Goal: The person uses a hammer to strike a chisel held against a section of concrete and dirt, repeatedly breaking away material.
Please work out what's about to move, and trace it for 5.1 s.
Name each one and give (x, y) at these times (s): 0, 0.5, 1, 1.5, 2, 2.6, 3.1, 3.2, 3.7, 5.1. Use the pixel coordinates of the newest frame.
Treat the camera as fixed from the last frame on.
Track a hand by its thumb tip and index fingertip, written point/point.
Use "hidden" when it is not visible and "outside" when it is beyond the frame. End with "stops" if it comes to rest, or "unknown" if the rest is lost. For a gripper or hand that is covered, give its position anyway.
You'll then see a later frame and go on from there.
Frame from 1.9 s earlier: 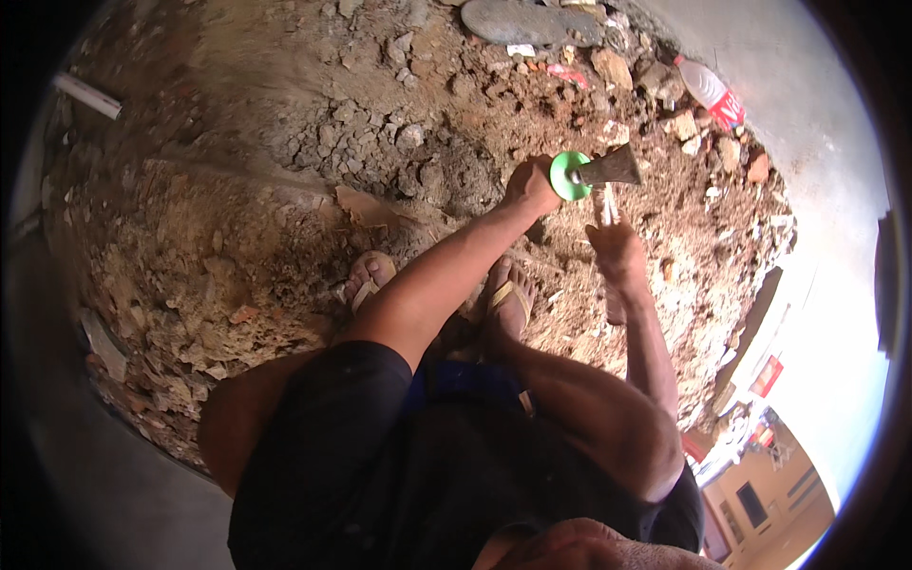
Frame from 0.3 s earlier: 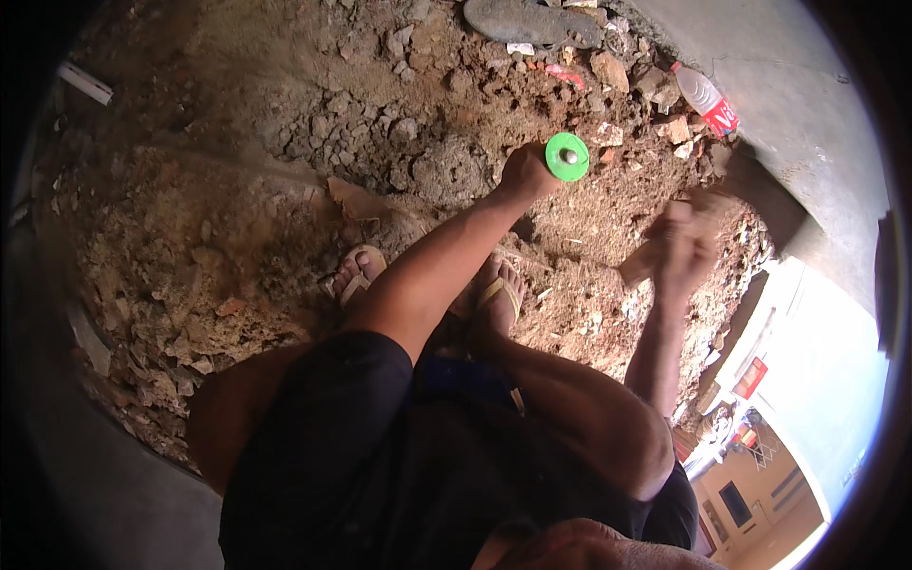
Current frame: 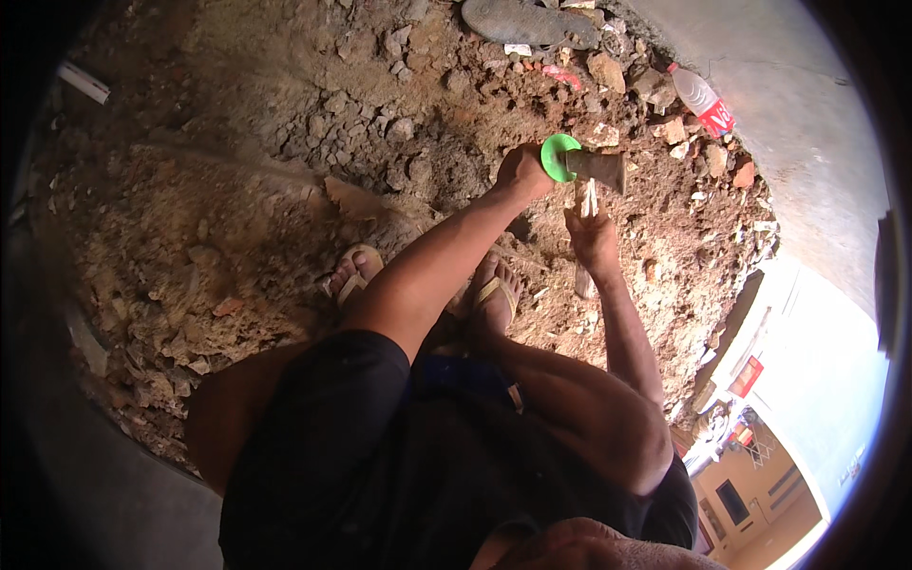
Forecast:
wooden-handled hammer: (590, 204) (586, 202) (703, 212) (662, 198) (622, 190) (637, 177) (764, 208) (675, 136) (649, 141) (870, 258)
right hand: (584, 221)/(591, 229) (582, 215)/(588, 221) (677, 203)/(669, 194) (636, 201)/(635, 199) (603, 202)/(608, 199) (615, 185)/(616, 186) (752, 163)/(743, 145) (655, 116)/(655, 105) (640, 128)/(647, 119) unknown

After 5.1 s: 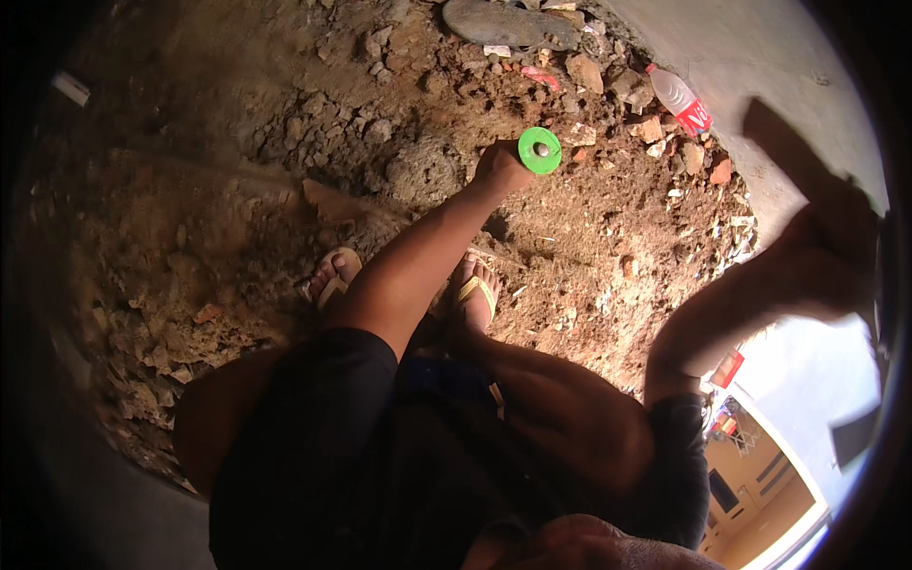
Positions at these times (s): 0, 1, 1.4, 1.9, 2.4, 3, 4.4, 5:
wooden-handled hammer: (848, 249) (780, 212) (631, 179) (600, 165) (657, 173) (653, 205) (784, 205) (747, 154)

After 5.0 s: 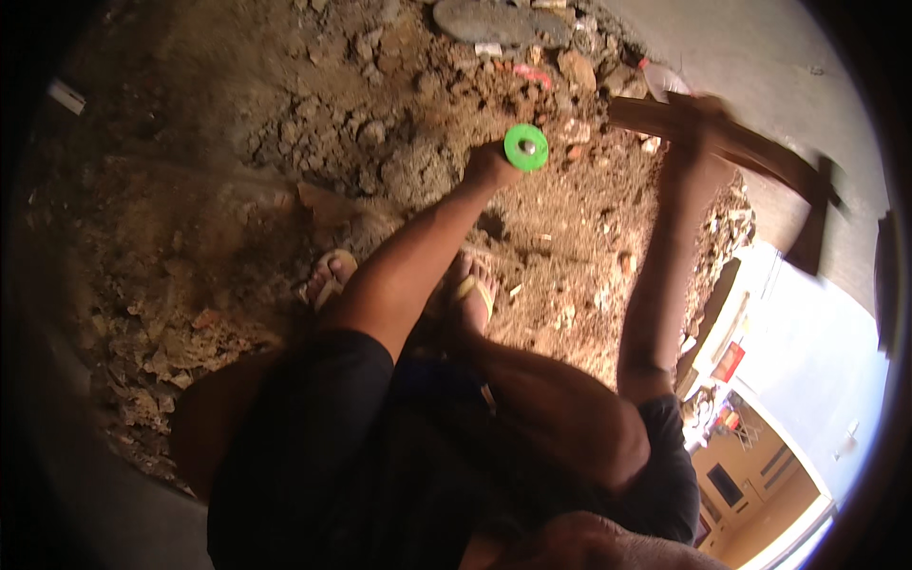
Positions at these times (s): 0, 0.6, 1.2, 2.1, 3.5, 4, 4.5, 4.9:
chisel with green hand guard: (522, 150) (523, 150) (527, 154) (524, 154) (521, 158) (522, 156) (537, 162) (532, 157)
wooden-handled hammer: (744, 147) (645, 165) (717, 188) (569, 182) (745, 148) (589, 182) (590, 181) (730, 257)
right hand: (696, 113)/(696, 102) (605, 192)/(612, 173) (665, 195)/(678, 172) (553, 216)/(556, 207) (697, 127)/(698, 112) (570, 206)/(572, 200) (573, 205)/(577, 201) (656, 208)/(658, 203)

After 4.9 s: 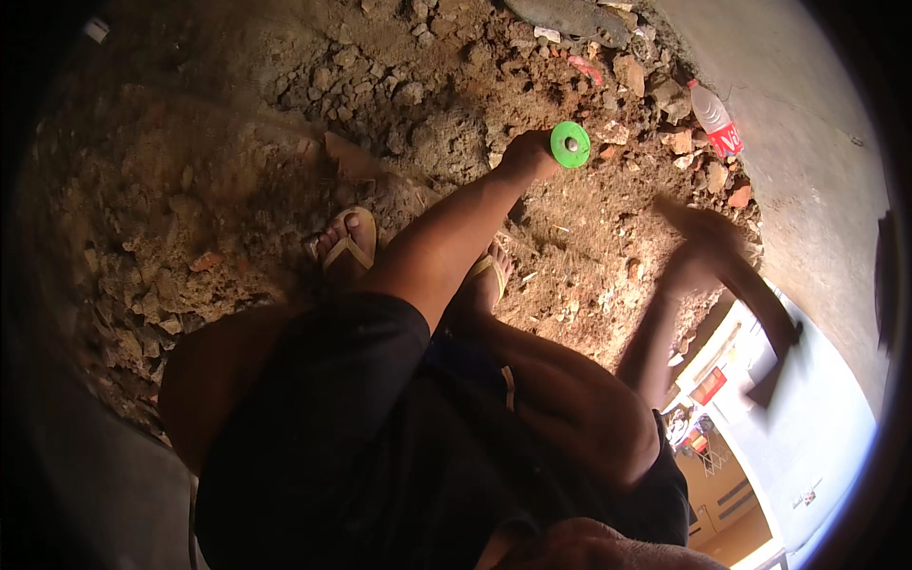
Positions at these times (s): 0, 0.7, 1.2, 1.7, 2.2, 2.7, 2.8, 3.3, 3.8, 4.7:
chisel with green hand guard: (564, 147) (561, 151) (561, 150) (558, 147) (557, 158) (575, 150) (576, 157) (504, 112) (423, 87) (453, 138)
wooden-handled hammer: (744, 282) (850, 296) (835, 262) (782, 246) (606, 187) (597, 226) (592, 224) (567, 211) (560, 209) (555, 209)
left hand: (564, 159)/(558, 153) (562, 157)/(555, 151) (556, 160)/(551, 151) (554, 156)/(552, 148) (562, 164)/(554, 152) (584, 155)/(582, 149) (583, 160)/(583, 155) (518, 127)/(516, 121) (440, 95)/(445, 87) (464, 155)/(471, 132)
right hand: (683, 220)/(685, 216) (851, 264)/(846, 230) (846, 265)/(840, 227) (721, 212)/(709, 210) (580, 204)/(589, 198) (574, 232)/(572, 243) (569, 232)/(567, 241) (555, 221)/(558, 228) (546, 213)/(548, 217) (544, 225)/(540, 217)

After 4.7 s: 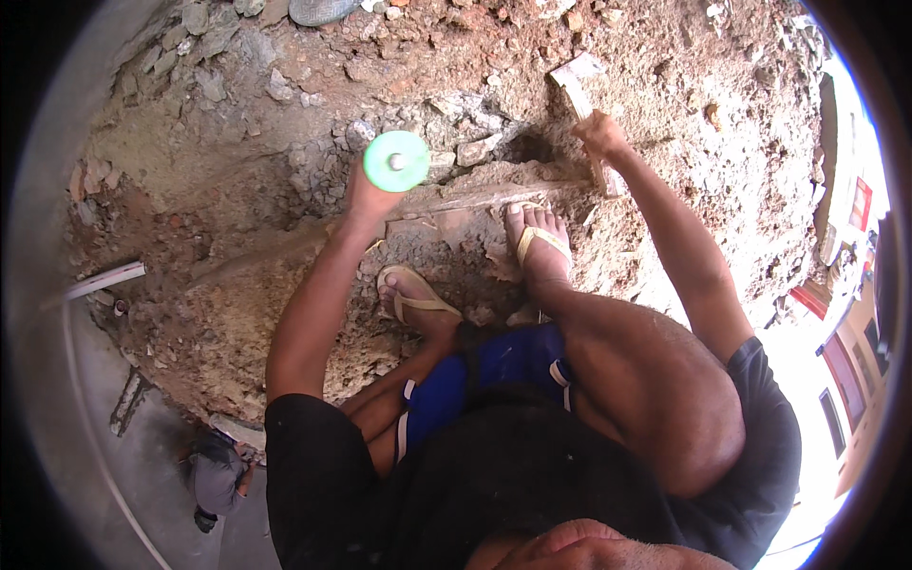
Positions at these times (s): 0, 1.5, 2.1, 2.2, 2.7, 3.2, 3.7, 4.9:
chisel with green hand guard: (403, 161) (488, 177) (432, 178) (386, 195) (444, 205) (352, 198) (458, 178) (413, 161)
left hand: (426, 166)/(415, 141) (508, 178)/(505, 164) (450, 177)/(450, 160) (409, 195)/(408, 174) (465, 203)/(464, 184) (363, 191)/(360, 176) (470, 175)/(468, 155) (440, 155)/(431, 139)

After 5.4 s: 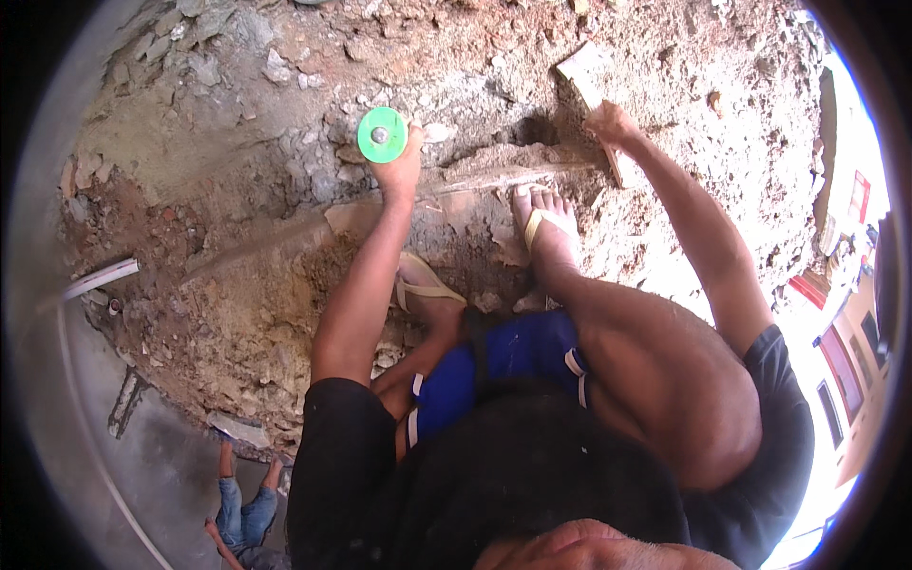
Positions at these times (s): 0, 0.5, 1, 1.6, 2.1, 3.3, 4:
chisel with green hand guard: (386, 135) (474, 151) (460, 142) (448, 117) (498, 92) (445, 85) (485, 74)
wooden-handled hammer: (594, 103) (592, 105) (592, 105) (591, 96) hidden (568, 29) (708, 63)
left hand: (418, 128)/(404, 118) (489, 140)/(476, 132) (484, 131)/(467, 124) (477, 106)/(456, 98) (511, 91)/(498, 78) (479, 86)/(450, 72) (498, 82)/(485, 76)
right hand: (588, 123)/(597, 125) (586, 128)/(595, 128) (585, 130)/(589, 124) (576, 109)/(579, 100) unknown

